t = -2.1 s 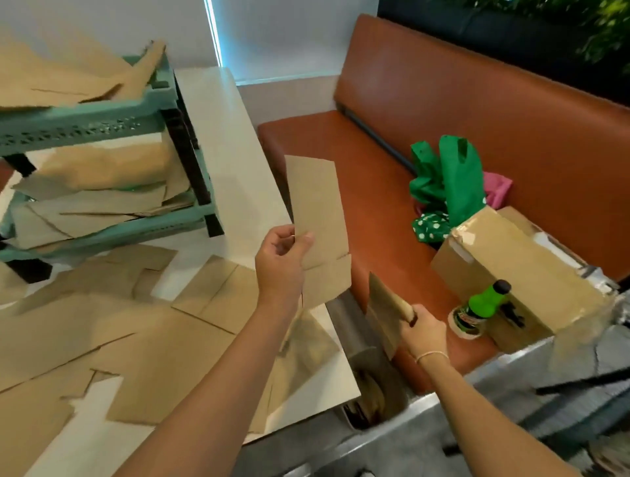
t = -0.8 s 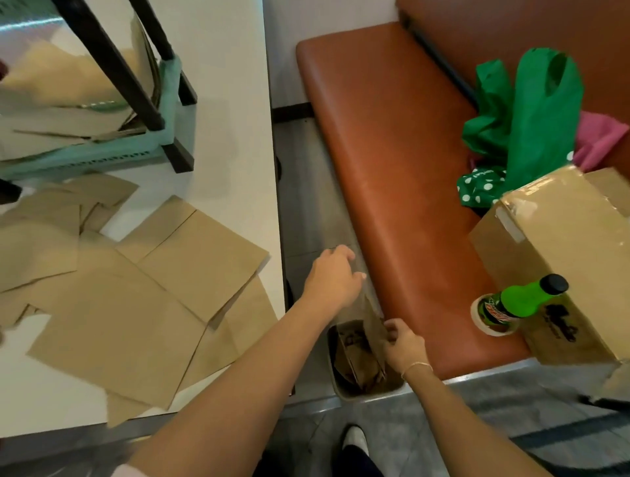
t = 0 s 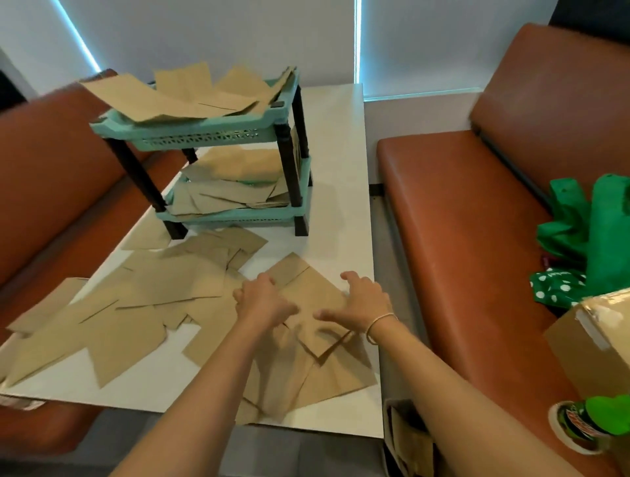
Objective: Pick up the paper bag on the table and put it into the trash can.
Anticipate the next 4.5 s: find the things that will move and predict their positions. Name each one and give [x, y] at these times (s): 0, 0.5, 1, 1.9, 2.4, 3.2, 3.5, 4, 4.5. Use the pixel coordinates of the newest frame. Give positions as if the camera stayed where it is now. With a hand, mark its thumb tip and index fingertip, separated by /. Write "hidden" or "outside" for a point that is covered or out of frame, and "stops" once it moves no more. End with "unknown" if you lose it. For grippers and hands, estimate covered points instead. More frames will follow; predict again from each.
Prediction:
brown paper bag: [310, 300] [304, 299] [335, 256] [412, 271] [471, 454] hidden hidden hidden hidden
brown paper bag: [274, 366] [277, 368] [251, 319] [412, 264] [469, 454] hidden hidden hidden hidden
brown paper bag: hidden hidden hidden [267, 311] [267, 311] [267, 311] [267, 311] [256, 268] [272, 255]
left hand: [297, 302]/[272, 277] [271, 358]/[273, 314] [265, 301]/[271, 277] [394, 269]/[385, 266] [429, 300]/[416, 280] [302, 306]/[264, 282] [266, 328]/[238, 304] [267, 290]/[237, 286] [256, 260]/[250, 247]
right hand: [313, 312]/[340, 274] [332, 303]/[336, 302] [372, 268]/[367, 265] [448, 296]/[453, 289] [499, 423]/[482, 419] [363, 281]/[359, 269] [290, 311]/[310, 280] [307, 252]/[307, 261] [333, 366]/[329, 309]

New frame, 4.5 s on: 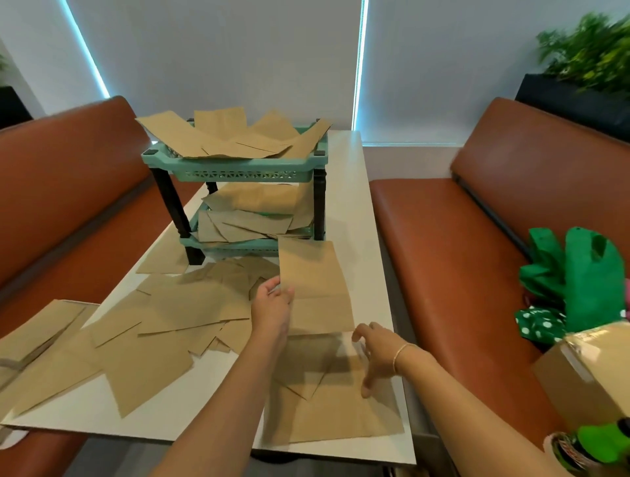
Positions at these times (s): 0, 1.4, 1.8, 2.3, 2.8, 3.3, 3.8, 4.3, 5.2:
brown paper bag: [315, 285] [382, 286] [389, 304] [393, 293] [429, 271] [467, 280] [484, 334] [492, 425] hidden
brown paper bag: [340, 401] [404, 282] [409, 300] [412, 293] [448, 268] [483, 282] [487, 337] [485, 425] hidden
brown paper bag: [305, 364] [305, 364] [305, 364] [305, 364] [393, 275] [444, 277] [476, 329] [488, 424] hidden
left hand: [291, 289]/[283, 277] [364, 283]/[370, 283] [370, 290]/[369, 288] [305, 321]/[269, 319] [384, 286]/[380, 278] [454, 266]/[442, 259] [465, 332]/[455, 318] [461, 350]/[444, 319] [378, 305]/[373, 290]
right hand: [362, 394]/[352, 338] [414, 291]/[411, 283] [409, 282]/[398, 287] [414, 294]/[413, 282] [444, 262]/[442, 257] [468, 275]/[469, 266] [500, 312]/[498, 269] [510, 414]/[494, 412] [405, 301]/[399, 294]

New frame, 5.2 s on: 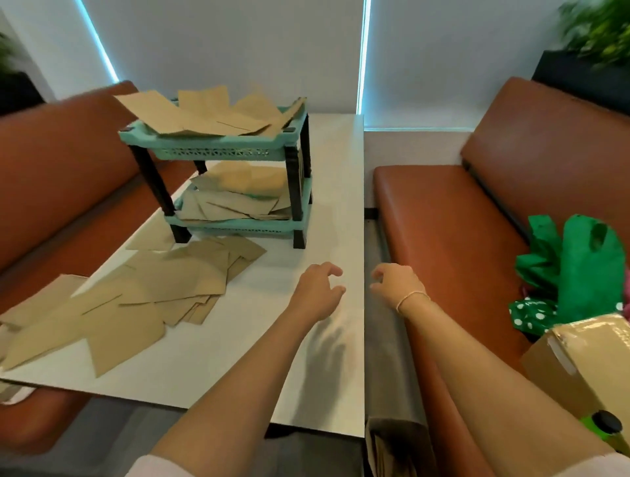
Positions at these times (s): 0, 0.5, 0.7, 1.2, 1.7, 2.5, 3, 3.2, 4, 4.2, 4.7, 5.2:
brown paper bag: [172, 275] [172, 275] [183, 276] [185, 269] [220, 264] [254, 295] [248, 292] [230, 286] [289, 324] [296, 317] [358, 332] [464, 389]
brown paper bag: hidden hidden hidden hidden [165, 290] [189, 286] [183, 287] [178, 289] [242, 286] [243, 290] [326, 323] [458, 382]
brown paper bag: hidden hidden hidden hidden hidden hidden hidden hidden [211, 274] [213, 280] [309, 310] [447, 371]
left hand: [343, 283]/[341, 269] [186, 268]/[184, 261] [170, 280]/[141, 268] [149, 260]/[147, 255] [186, 253]/[190, 244] [188, 282]/[177, 258] [186, 262]/[198, 259] [204, 259]/[223, 255] [202, 295]/[191, 282] [202, 302]/[197, 291] [320, 284]/[326, 292] [450, 316]/[444, 308]
right hand: [374, 282]/[371, 275] [262, 268]/[263, 263] [251, 270]/[253, 263] [222, 258]/[225, 249] [203, 225]/[201, 206] [244, 246]/[240, 232] [237, 242]/[235, 240] [215, 255]/[213, 248] [279, 271]/[274, 260] [287, 269]/[279, 266] [350, 294]/[343, 279] [472, 372]/[462, 369]

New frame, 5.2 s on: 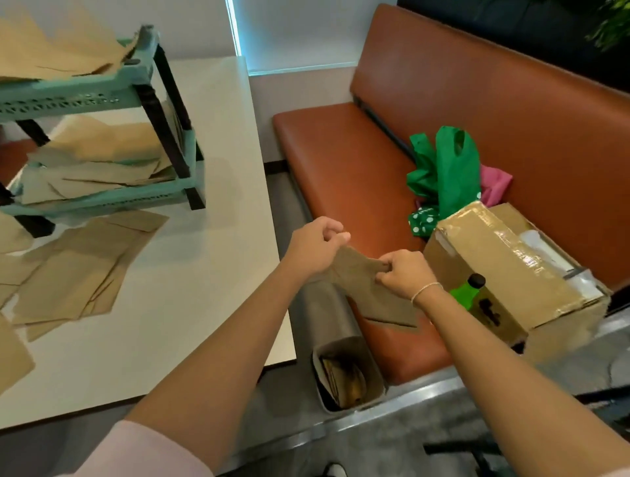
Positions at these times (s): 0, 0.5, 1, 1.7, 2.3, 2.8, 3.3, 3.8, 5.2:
brown paper bag: [374, 290] [344, 353] hidden hidden hidden hidden hidden hidden hidden
brown paper bag: [366, 285] [344, 352] hidden hidden hidden hidden hidden hidden hidden
brown paper bag: [359, 280] [344, 353] hidden hidden hidden hidden hidden hidden hidden
brown paper bag: [71, 272] [71, 272] [71, 272] [71, 272] [75, 252] [127, 258] [170, 262] [171, 260] [286, 236]
brown paper bag: hidden hidden hidden hidden hidden outside outside outside [215, 220]
left hand: [348, 230]/[344, 225] [298, 252]/[300, 246] [262, 235]/[265, 232] [92, 266]/[40, 262] [49, 254]/[40, 239] [104, 226]/[110, 242] [109, 276]/[45, 262] [100, 267]/[92, 261] [252, 216]/[251, 203]
right hand: [378, 274]/[370, 275] [356, 344]/[351, 340] [329, 268]/[321, 267] [198, 223]/[195, 223] [156, 229]/[154, 224] [139, 231]/[130, 228] [194, 232]/[186, 234] [199, 230]/[192, 233] [305, 191]/[302, 186]

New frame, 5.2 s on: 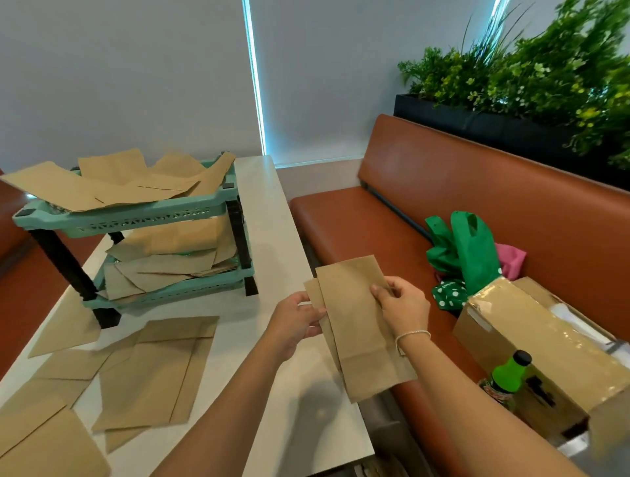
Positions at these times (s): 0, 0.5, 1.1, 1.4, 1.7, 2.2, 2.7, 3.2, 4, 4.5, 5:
brown paper bag: [364, 327] [441, 373] [422, 442] [399, 459] hidden hidden hidden hidden hidden hidden hidden
brown paper bag: [335, 323] [422, 369] [422, 441] [397, 459] hidden hidden hidden hidden hidden hidden hidden
brown paper bag: [148, 376] [148, 376] [148, 376] [148, 376] [148, 376] [148, 376] [167, 369] [178, 358] [218, 364] [265, 356] [401, 364]
brown paper bag: [194, 374] [194, 374] [194, 374] [194, 374] [194, 374] hidden hidden hidden [184, 344] [227, 343] [370, 351]
left hand: [324, 307]/[323, 295] [391, 339]/[391, 332] [395, 351]/[391, 342] [392, 342]/[385, 329] [350, 316]/[344, 305] [175, 337]/[164, 331] [166, 361]/[132, 344] [190, 326]/[190, 328] [166, 341]/[161, 334] [261, 314]/[271, 307] [387, 319]/[394, 314]
right hand: [371, 283]/[368, 279] [443, 345]/[450, 337] [427, 434]/[420, 426] [423, 401]/[409, 399] [375, 327]/[364, 322] [241, 293]/[235, 291] [218, 312]/[212, 309] [208, 311]/[208, 304] [263, 325]/[263, 319] [281, 312]/[289, 294] [409, 336]/[413, 327]

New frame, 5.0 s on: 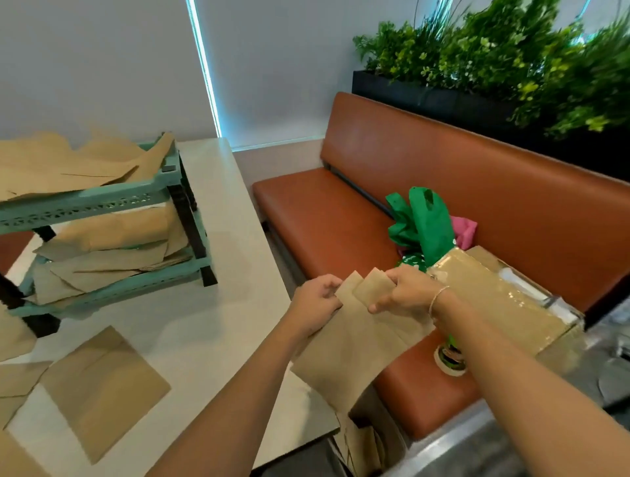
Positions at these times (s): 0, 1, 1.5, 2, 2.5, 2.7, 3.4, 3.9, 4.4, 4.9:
brown paper bag: [359, 339] [410, 340] [397, 377] [369, 425] hidden hidden hidden hidden hidden hidden
brown paper bag: [330, 329] [375, 313] [395, 378] [368, 425] hidden hidden hidden hidden hidden hidden
brown paper bag: [106, 391] [106, 391] [106, 391] [106, 391] [106, 391] [106, 391] [151, 390] [131, 380] [139, 365] [138, 366]
left hand: [346, 297]/[352, 291] [370, 291]/[377, 292] [365, 318]/[361, 310] [353, 319]/[350, 315] [293, 288]/[293, 283] [203, 292]/[205, 287] [125, 360]/[89, 341] [85, 337]/[70, 336] [5, 349]/outside [1, 349]/outside
right hand: [368, 311]/[371, 302] [425, 319]/[426, 312] [402, 369]/[390, 360] [371, 389]/[366, 382] [316, 285]/[310, 275] [259, 273]/[255, 261] [174, 319]/[170, 303] [99, 337]/[97, 329] [121, 323]/[117, 322] [127, 325]/[114, 324]

